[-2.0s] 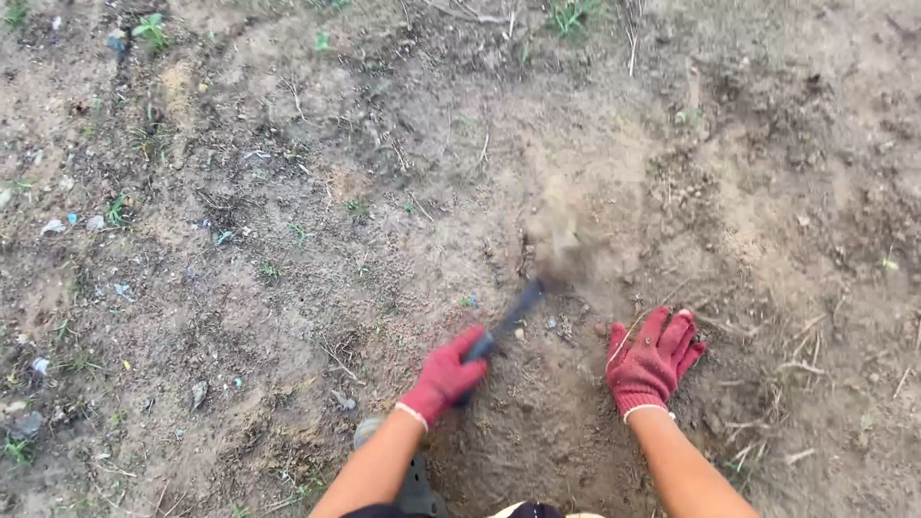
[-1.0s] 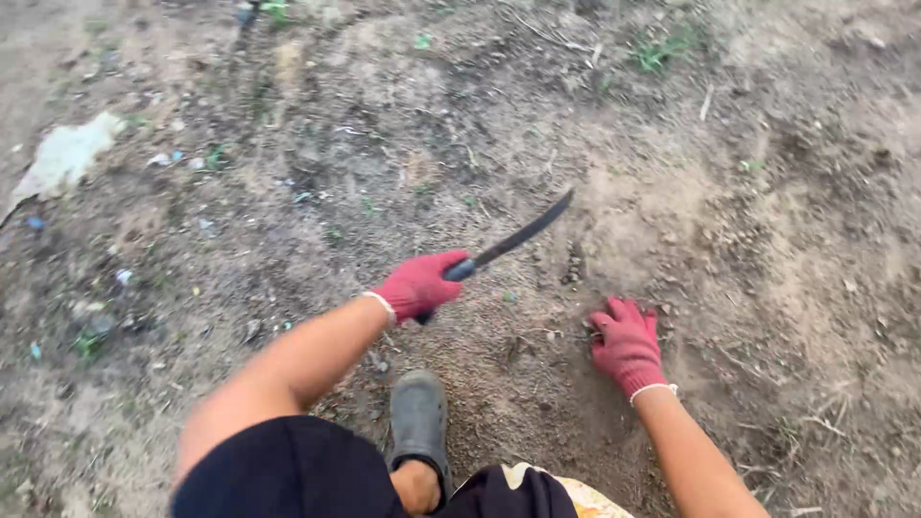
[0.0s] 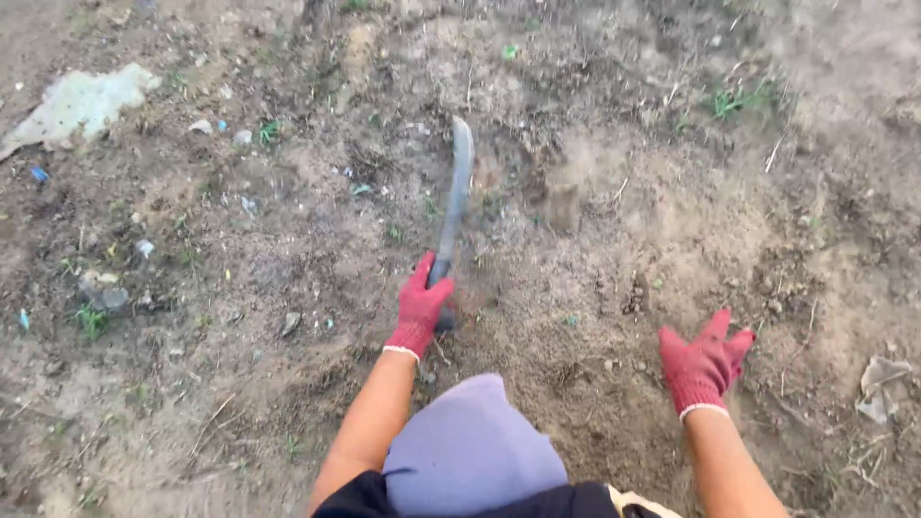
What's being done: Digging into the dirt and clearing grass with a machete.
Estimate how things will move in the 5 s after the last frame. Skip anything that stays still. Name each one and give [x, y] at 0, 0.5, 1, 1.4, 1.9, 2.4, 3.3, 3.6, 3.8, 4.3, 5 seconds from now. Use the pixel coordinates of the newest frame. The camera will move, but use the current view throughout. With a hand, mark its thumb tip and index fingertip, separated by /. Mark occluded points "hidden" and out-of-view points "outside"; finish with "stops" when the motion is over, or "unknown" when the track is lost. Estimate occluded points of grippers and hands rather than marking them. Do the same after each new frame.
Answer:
machete with a black handle: [452, 223] [455, 269] [465, 276] [500, 288] [477, 275] [453, 291] [409, 322] [422, 329] [417, 301] [444, 356] [523, 331]
left hand: [449, 289]/[436, 260] [436, 332]/[427, 294] [439, 331]/[428, 296] [471, 355]/[468, 311] [462, 351]/[455, 313] [428, 358]/[422, 338] [394, 387]/[385, 379] [400, 392]/[392, 382] [408, 383]/[400, 374] [389, 414]/[389, 392] [452, 359]/[454, 345]
right hand: [663, 332]/[732, 311] [648, 336]/[714, 312] [637, 337]/[696, 311] [636, 341]/[696, 314] [632, 343]/[693, 315] [632, 344]/[691, 316] [610, 343]/[666, 310] [612, 343]/[667, 310] [613, 349]/[667, 316] [597, 344]/[648, 313] [605, 340]/[659, 317]

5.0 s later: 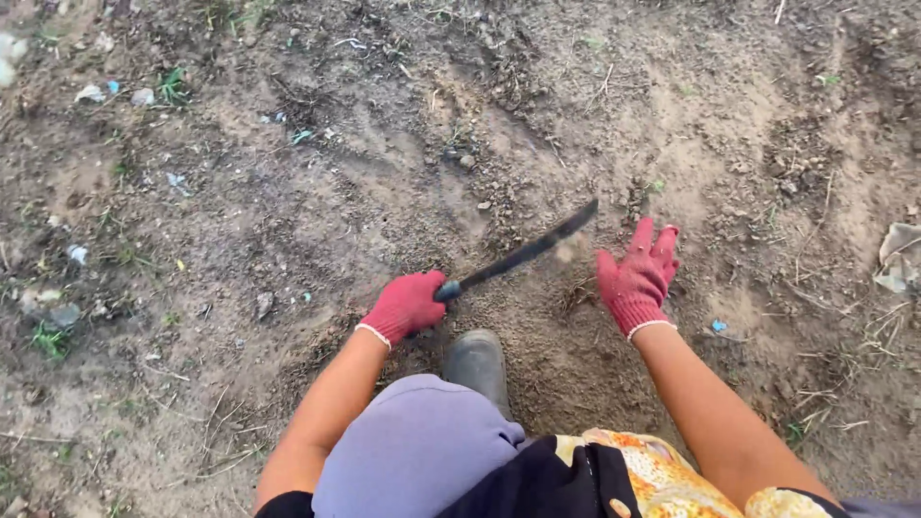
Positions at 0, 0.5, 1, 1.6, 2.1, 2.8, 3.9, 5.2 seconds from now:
machete with a black handle: [511, 260] [525, 222] [603, 274] [577, 273] outside outside outside [838, 7]
left hand: [442, 304]/[442, 289] [496, 294]/[481, 282] [464, 291]/[458, 269] [429, 255]/[424, 236] [414, 71]/[374, 48] [427, 55]/[381, 33] [448, 72]/[402, 46] outside
right hand: [599, 255]/[655, 219] [581, 270]/[594, 254] [649, 328]/[650, 304] [617, 327]/[608, 295] [572, 25]/outside outside outside [868, 73]/[852, 39]

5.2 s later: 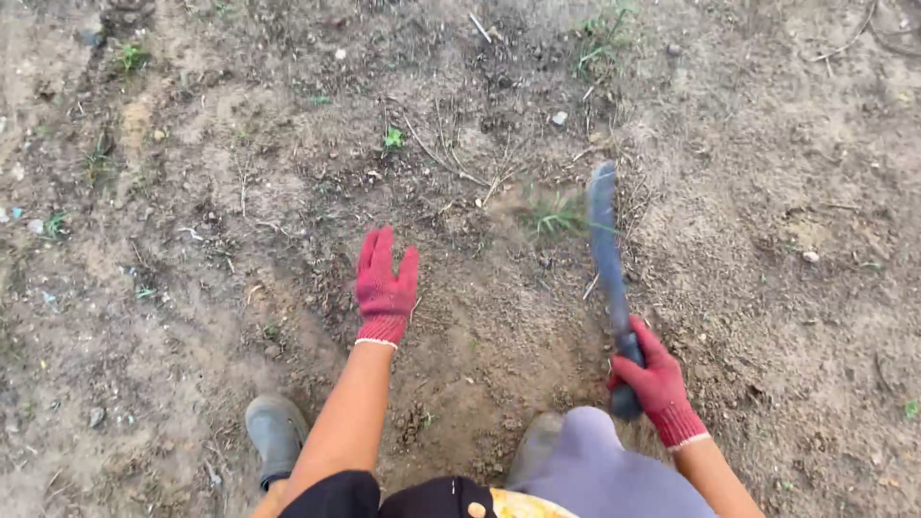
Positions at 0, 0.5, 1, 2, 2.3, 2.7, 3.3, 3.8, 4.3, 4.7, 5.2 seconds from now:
machete with a black handle: [613, 288] [545, 317] [576, 296] [533, 273] [460, 223] [476, 204] [580, 171] [606, 137] [622, 142] [646, 191] [651, 168]
long-bladed grass tuft: [554, 219] [466, 264] [432, 316] stops
small broad-leaved weed: [393, 138] [393, 138] [393, 138] [393, 138] [381, 141] [386, 161] stops
left hand: [411, 251]/[383, 228] [358, 243]/[327, 230] [362, 247]/[334, 235] [357, 253]/[325, 243] [334, 279]/[303, 268] [357, 261]/[328, 249] [409, 241]/[383, 222] [401, 248]/[376, 230] [411, 247]/[387, 228] [417, 249]/[394, 231] [421, 245]/[399, 225]
right hand: [609, 364]/[620, 319] [578, 382]/[575, 334] [595, 367]/[605, 320] [566, 340]/[563, 290] [484, 267]/[476, 220] [497, 265]/[489, 218] [579, 225]/[597, 181] [601, 181]/[621, 140] [596, 213]/[613, 162] [640, 232]/[678, 191] [625, 240]/[652, 193]

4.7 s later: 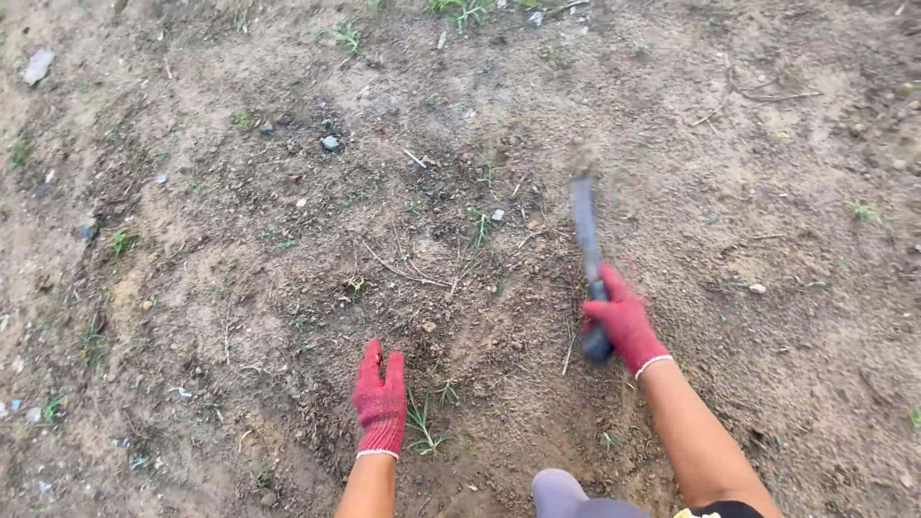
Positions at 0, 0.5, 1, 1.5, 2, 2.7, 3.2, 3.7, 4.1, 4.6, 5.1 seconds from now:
machete with a black handle: [590, 262] [588, 242] [530, 326] [541, 316] [715, 267] [742, 239] [766, 255] [716, 255] [776, 267] [819, 331] [859, 369]
left hand: [395, 357]/[373, 343] [398, 352]/[376, 337] [531, 345]/[538, 346] [533, 368]/[519, 329] [674, 310]/[669, 264] [711, 284]/[714, 245] [732, 300]/[732, 261] [682, 315]/[682, 271] [741, 323]/[742, 278] [768, 360]/[784, 321] [801, 369]/[825, 330]
right hand: [595, 299]/[618, 256] [584, 309]/[596, 262] [542, 343]/[539, 335] [740, 403]/[797, 404] [742, 403]/[803, 404] [748, 393]/[808, 394] [750, 397]/[806, 397] [754, 399]/[815, 399] [827, 480]/[899, 510] stops

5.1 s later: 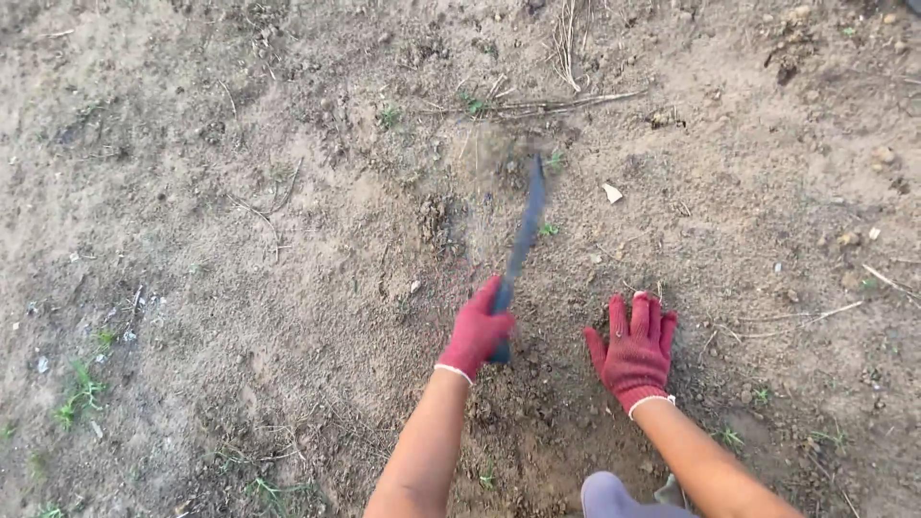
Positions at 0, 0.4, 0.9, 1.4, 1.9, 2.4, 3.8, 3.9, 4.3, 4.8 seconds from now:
machete with a black handle: [517, 262] [521, 273] [512, 335] [447, 264] [371, 195] [391, 200] [199, 420] [138, 488] outside outside
left hand: [501, 304]/[480, 268] [513, 326]/[502, 287] [493, 385]/[483, 343] [443, 333]/[420, 296] [394, 237]/[374, 224] [409, 240]/[393, 226] [200, 459]/[195, 425] outside/[132, 500] outside outside
right hand: [587, 334]/[618, 301] [588, 332]/[618, 299] [590, 336]/[620, 304] [557, 315]/[572, 274] [553, 316]/[568, 274] [554, 317]/[571, 275] [554, 313]/[566, 269] [559, 307]/[569, 264] [435, 279]/[424, 240] [112, 464]/[97, 443]

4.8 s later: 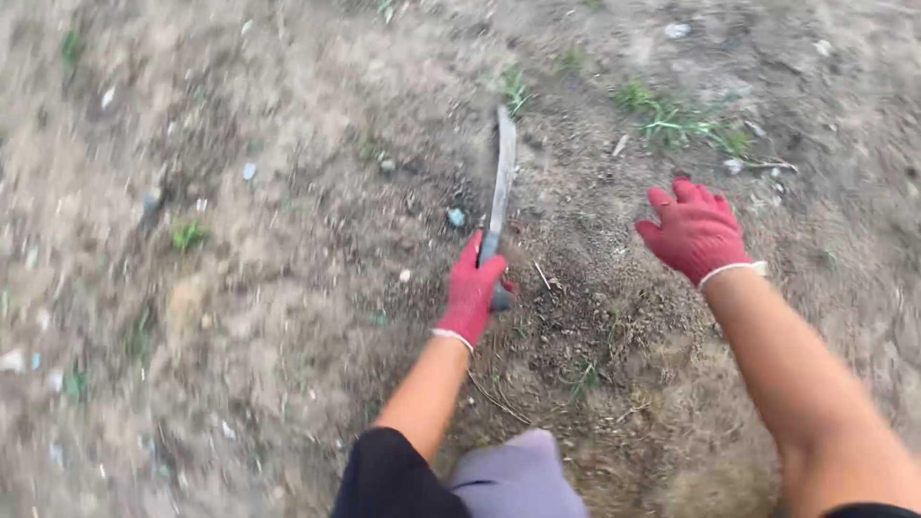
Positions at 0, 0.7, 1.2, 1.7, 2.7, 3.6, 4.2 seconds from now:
machete with a black handle: [498, 210] [464, 168] [547, 205] [517, 178] [548, 143] [579, 148] [580, 158]
left hand: [499, 260]/[483, 230] [492, 207]/[473, 197] [566, 251]/[534, 230] [539, 224]/[513, 206] [566, 185]/[540, 165] [594, 194]/[573, 169] [590, 207]/[572, 187]
right hand: [640, 234]/[654, 199] [653, 276]/[682, 234] [648, 276]/[677, 236] [654, 276]/[683, 235] stops

